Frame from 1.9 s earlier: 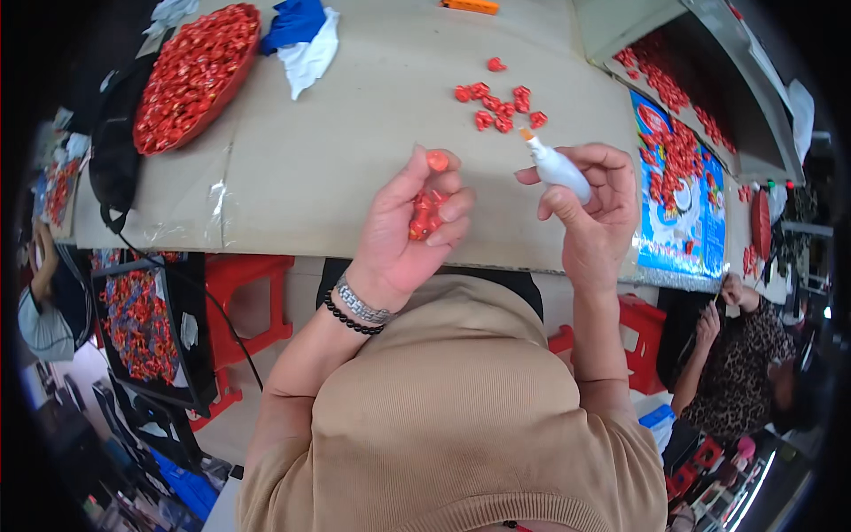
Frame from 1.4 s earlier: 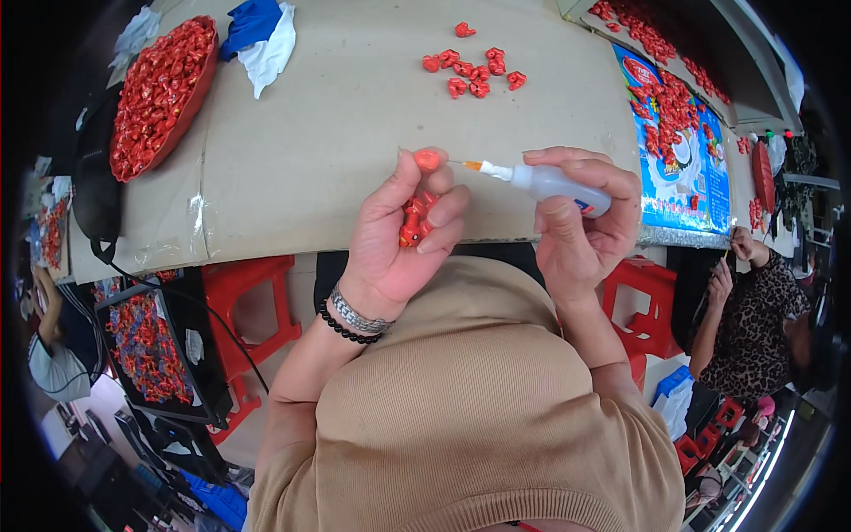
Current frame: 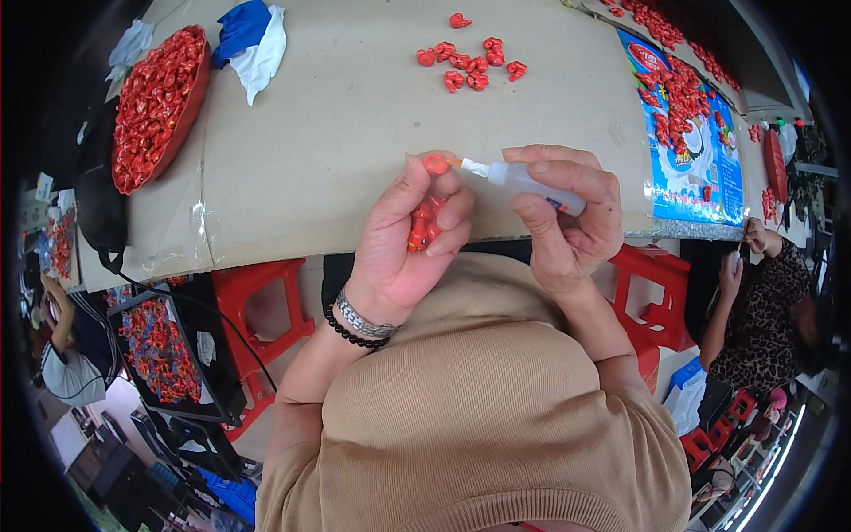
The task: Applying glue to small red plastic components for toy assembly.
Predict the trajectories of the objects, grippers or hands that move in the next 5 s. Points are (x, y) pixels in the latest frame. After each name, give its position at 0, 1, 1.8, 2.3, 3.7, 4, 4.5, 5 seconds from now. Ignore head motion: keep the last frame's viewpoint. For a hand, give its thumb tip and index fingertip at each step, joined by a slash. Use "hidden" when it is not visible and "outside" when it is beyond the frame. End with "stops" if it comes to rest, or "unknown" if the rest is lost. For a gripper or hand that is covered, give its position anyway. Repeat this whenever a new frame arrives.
white glue bottle with needle tip: (535, 182) (543, 183) (546, 185) (542, 191) (546, 166) (541, 172) (534, 171) (544, 177)
small round orange-red plastic part: (435, 164) (432, 161) (430, 159) (428, 158) (424, 180) (426, 180) (430, 182) (418, 172)
left hand: (404, 157)/(445, 154) (411, 160)/(428, 142) unknown
right hand: (516, 194)/(539, 164) (523, 194)/(549, 168) (524, 195)/(552, 168) (522, 202)/(551, 174) (543, 166)/(554, 140) (536, 174)/(549, 148) (528, 175)/(543, 149) (537, 182)/(556, 153)

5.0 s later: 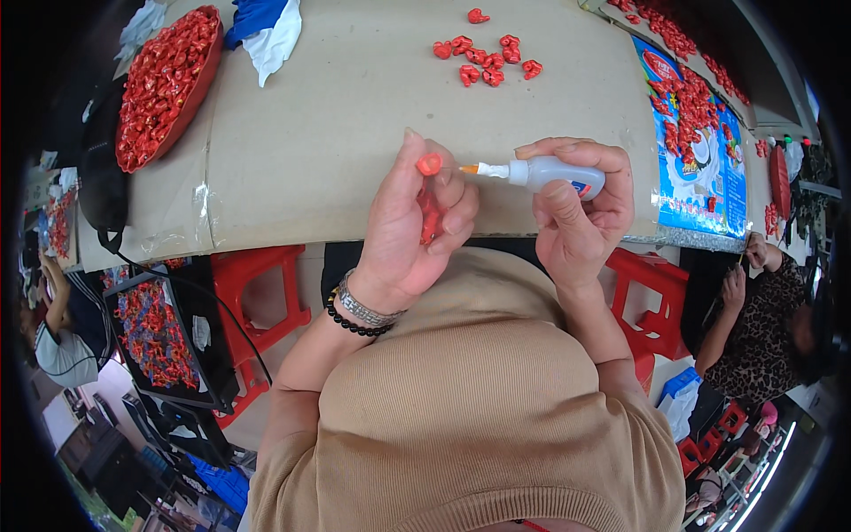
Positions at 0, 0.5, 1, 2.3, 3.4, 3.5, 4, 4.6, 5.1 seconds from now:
white glue bottle with needle tip: (556, 176) (547, 174) (573, 121) (556, 109) (555, 112) (555, 112) (553, 112) (554, 114) (554, 121)
small round orange-red plastic part: (429, 164) (430, 162) (438, 135) (462, 130) (446, 109) (447, 109) (443, 120) stops
handful of red plastic parts: (429, 217) (430, 217) (444, 188) (450, 182) (432, 175) (434, 176) (431, 181) stops
left hand: (404, 132)/(434, 176) (398, 140)/(438, 171) (415, 128)/(440, 154) (438, 118)/(460, 139) (423, 112)/(449, 117) (424, 113)/(449, 116) (423, 117)/(444, 129) (432, 118)/(450, 132) (425, 122)/(443, 131)
right hand: (549, 180)/(570, 153) (542, 179)/(559, 153) (577, 128)/(585, 103) (577, 108)/(564, 91) (581, 106)/(563, 90) (582, 106)/(564, 90) (579, 106)/(562, 86) (581, 106)/(561, 92) (580, 112)/(563, 97)

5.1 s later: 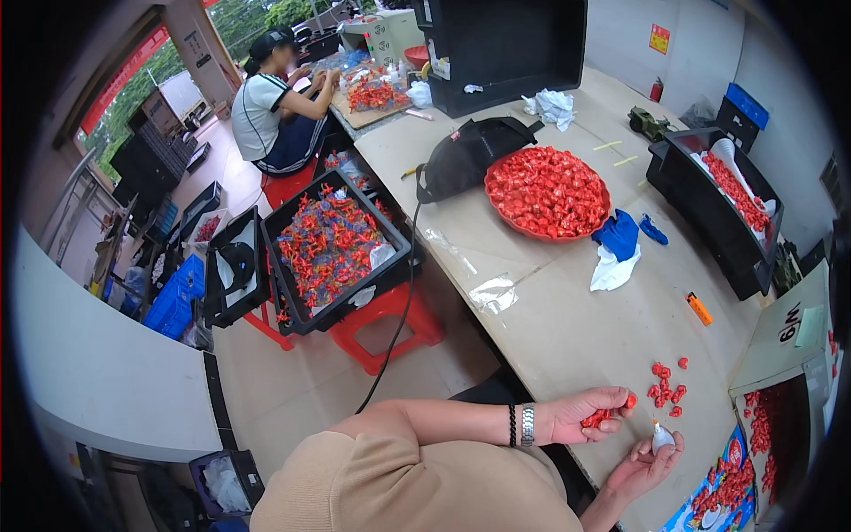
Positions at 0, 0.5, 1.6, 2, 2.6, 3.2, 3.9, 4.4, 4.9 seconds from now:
white glue bottle with needle tip: (662, 440) (658, 443) (656, 444) (681, 446) (664, 406) (658, 451) (644, 462) (643, 467) (657, 455)
small round orange-red plastic part: (630, 400) (628, 398) (622, 405) (623, 407) (626, 407) (625, 420) (624, 427) (622, 431) (634, 429)
small red plastic toy part: (660, 402) (660, 402) (660, 402) (660, 402) (660, 397) (640, 430) (633, 436) (630, 435) (641, 431)
left hand: (624, 391)/(626, 402) (625, 387)/(631, 398) (619, 390)/(622, 407) (621, 391)/(623, 407) (622, 394)/(629, 406) (623, 415)/(626, 415) (624, 424)/(619, 427) (619, 432)/(612, 435) (631, 421)/(625, 424)
right hand: (677, 444)/(677, 432) (665, 446)/(674, 440) (661, 444)/(670, 442) (674, 440)/(690, 437) (654, 402)/(668, 400) (629, 434)/(646, 432) (620, 439)/(638, 441) (621, 442)/(633, 444) (641, 436)/(650, 426)

